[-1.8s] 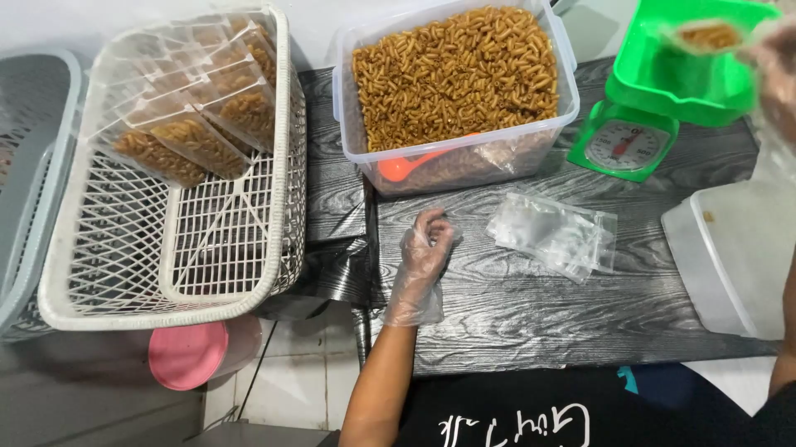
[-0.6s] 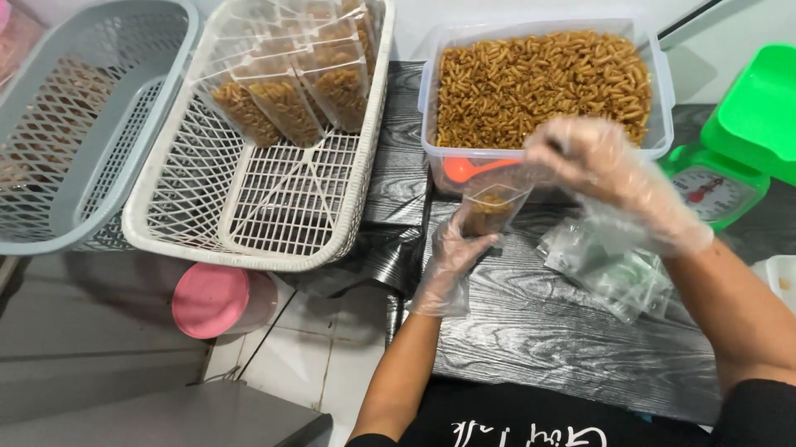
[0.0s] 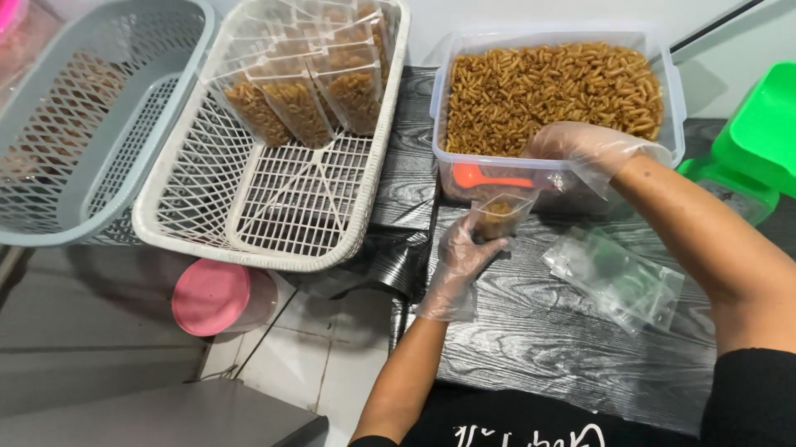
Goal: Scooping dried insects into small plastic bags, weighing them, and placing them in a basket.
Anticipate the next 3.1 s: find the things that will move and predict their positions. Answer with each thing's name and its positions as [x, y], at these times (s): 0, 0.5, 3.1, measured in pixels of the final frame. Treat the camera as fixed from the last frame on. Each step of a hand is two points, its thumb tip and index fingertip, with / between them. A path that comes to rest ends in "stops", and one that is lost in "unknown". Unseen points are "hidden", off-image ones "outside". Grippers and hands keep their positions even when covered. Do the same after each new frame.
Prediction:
orange plastic scoop: [485, 178] [474, 170] [536, 167]
right hand: [538, 182]/[524, 177] [520, 167]/[519, 167] [604, 175]/[604, 192]

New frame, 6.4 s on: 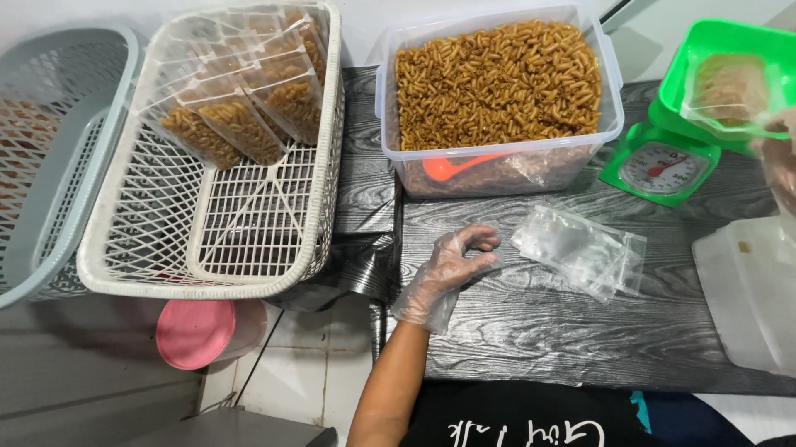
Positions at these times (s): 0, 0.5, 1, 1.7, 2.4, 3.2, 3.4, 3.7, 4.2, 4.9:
clear zip bag filled with dried insects: hidden hidden [591, 150] [480, 249] [484, 279] [486, 285] [483, 283] [486, 285] [486, 290] [489, 281]
left hand: [497, 262]/[495, 232] [498, 260]/[496, 230] [468, 232]/[476, 219] [484, 271]/[490, 222] [479, 245]/[479, 243] [501, 238]/[493, 234] [495, 237]/[488, 234] [496, 240]/[492, 237] [492, 247]/[492, 249] [484, 237]/[483, 246]

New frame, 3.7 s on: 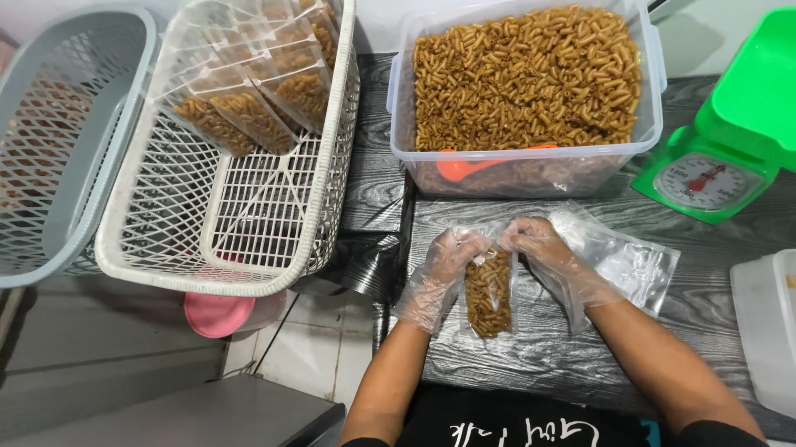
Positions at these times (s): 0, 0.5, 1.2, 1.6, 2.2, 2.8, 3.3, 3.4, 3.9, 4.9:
left hand: [501, 242]/[498, 239] [497, 249]/[497, 251] [489, 238]/[488, 246] [483, 239]/[487, 241] [485, 240]/[486, 238] [501, 253]/[499, 250] [499, 252]/[497, 247] [496, 253]/[495, 248] [474, 233]/[479, 236] [506, 265]/[493, 224]

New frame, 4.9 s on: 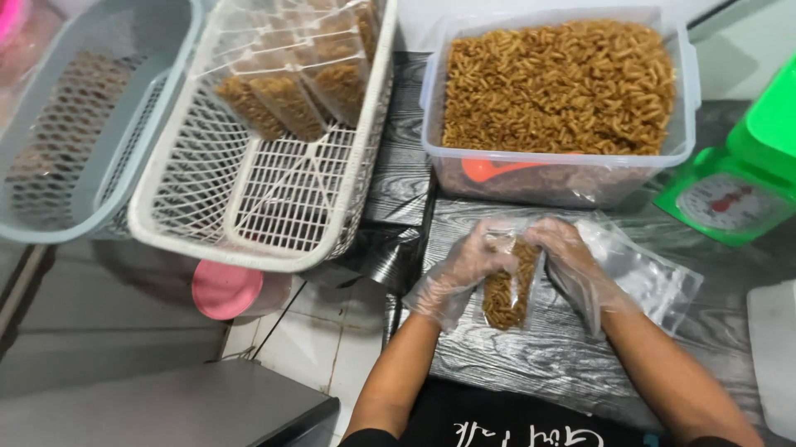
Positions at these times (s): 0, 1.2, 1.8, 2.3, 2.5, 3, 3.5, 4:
clear zip bag filled with dried insects: [510, 279] [303, 104] [330, 103] stops
small clear zip bag: [641, 273] [641, 273] [641, 273] [641, 273] [641, 273] [620, 265] [508, 278] [525, 261]
left hand: [521, 267]/[511, 226] [282, 104]/[266, 110] [314, 114]/[280, 91] [433, 186]/[422, 132] [524, 270]/[529, 232] [523, 294]/[528, 267] [435, 239]/[537, 227] [512, 309]/[528, 202]
right hand: [525, 236]/[525, 233] [314, 55]/[314, 68] [366, 76]/[365, 70] [587, 241]/[593, 213] [580, 297]/[601, 222] [620, 267]/[612, 241] [543, 344]/[535, 343] [575, 288]/[554, 290]

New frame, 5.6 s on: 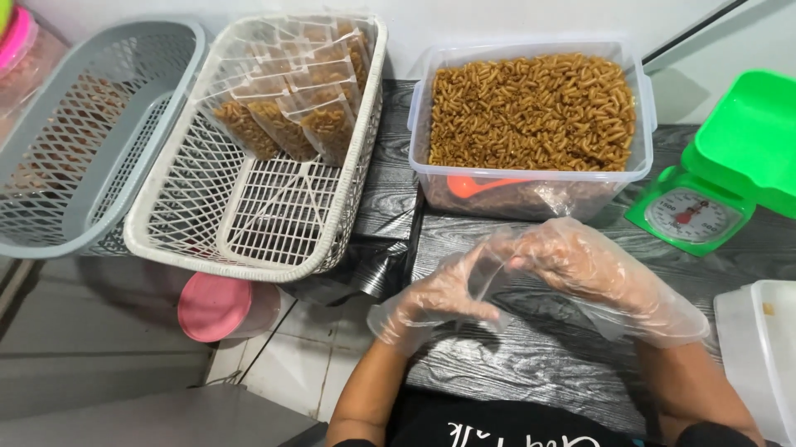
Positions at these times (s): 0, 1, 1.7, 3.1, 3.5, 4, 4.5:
orange plastic scoop: [480, 186] [473, 177] [466, 173] [459, 156] [476, 124] [464, 168] [521, 161]
small clear zip bag: [498, 267] [452, 225] [450, 234] [448, 185] [437, 183] [445, 181] [445, 181]
left hand: [507, 318]/[494, 283] [483, 233]/[440, 194] [480, 240]/[441, 203] [484, 193]/[430, 164] [476, 190]/[415, 153] [480, 193]/[426, 144] [477, 191]/[425, 146]
right hand: [508, 262]/[489, 262] [516, 165]/[513, 165] [488, 142]/[481, 142] [489, 172]/[503, 187] [491, 119]/[484, 120] [488, 159]/[482, 156] [547, 120]/[551, 140]

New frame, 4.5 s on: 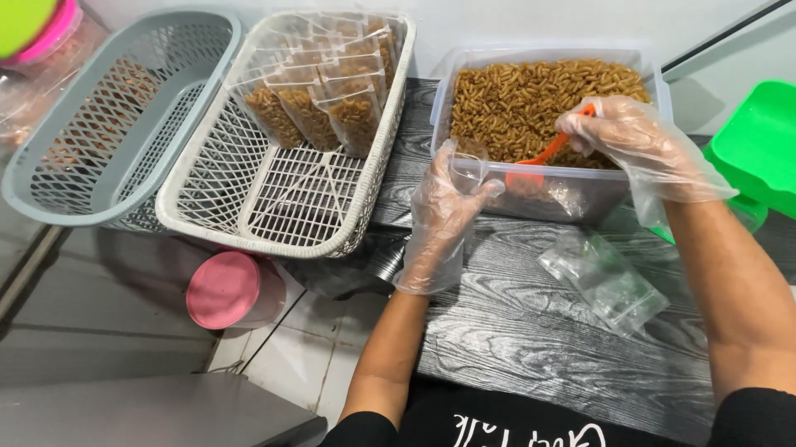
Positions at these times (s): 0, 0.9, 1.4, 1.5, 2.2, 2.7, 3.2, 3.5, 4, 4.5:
orange plastic scoop: [542, 159] [511, 121] [486, 126] [514, 107] [592, 136] [590, 136] [595, 131] [598, 129] [574, 126] [602, 91]
small clear zip bag: [468, 175] [467, 177] [467, 175] [466, 175] [467, 173] [466, 175] [467, 172] [474, 173] [472, 135] [472, 140]
left hand: [500, 183]/[450, 140] [499, 184]/[449, 143] [499, 180]/[450, 141] [497, 183]/[448, 142] [502, 183]/[450, 141] [506, 185]/[455, 142] [506, 182]/[455, 141] [511, 194]/[468, 143] [516, 165]/[464, 105] [505, 159]/[465, 117]
right hand: [569, 121]/[572, 140] [575, 77]/[554, 92] [509, 162]/[503, 152] [530, 135]/[534, 133] [605, 157]/[601, 152] [591, 163]/[592, 155] [592, 161]/[595, 156] [594, 162]/[599, 159] [582, 154]/[587, 147] [621, 123]/[618, 117]

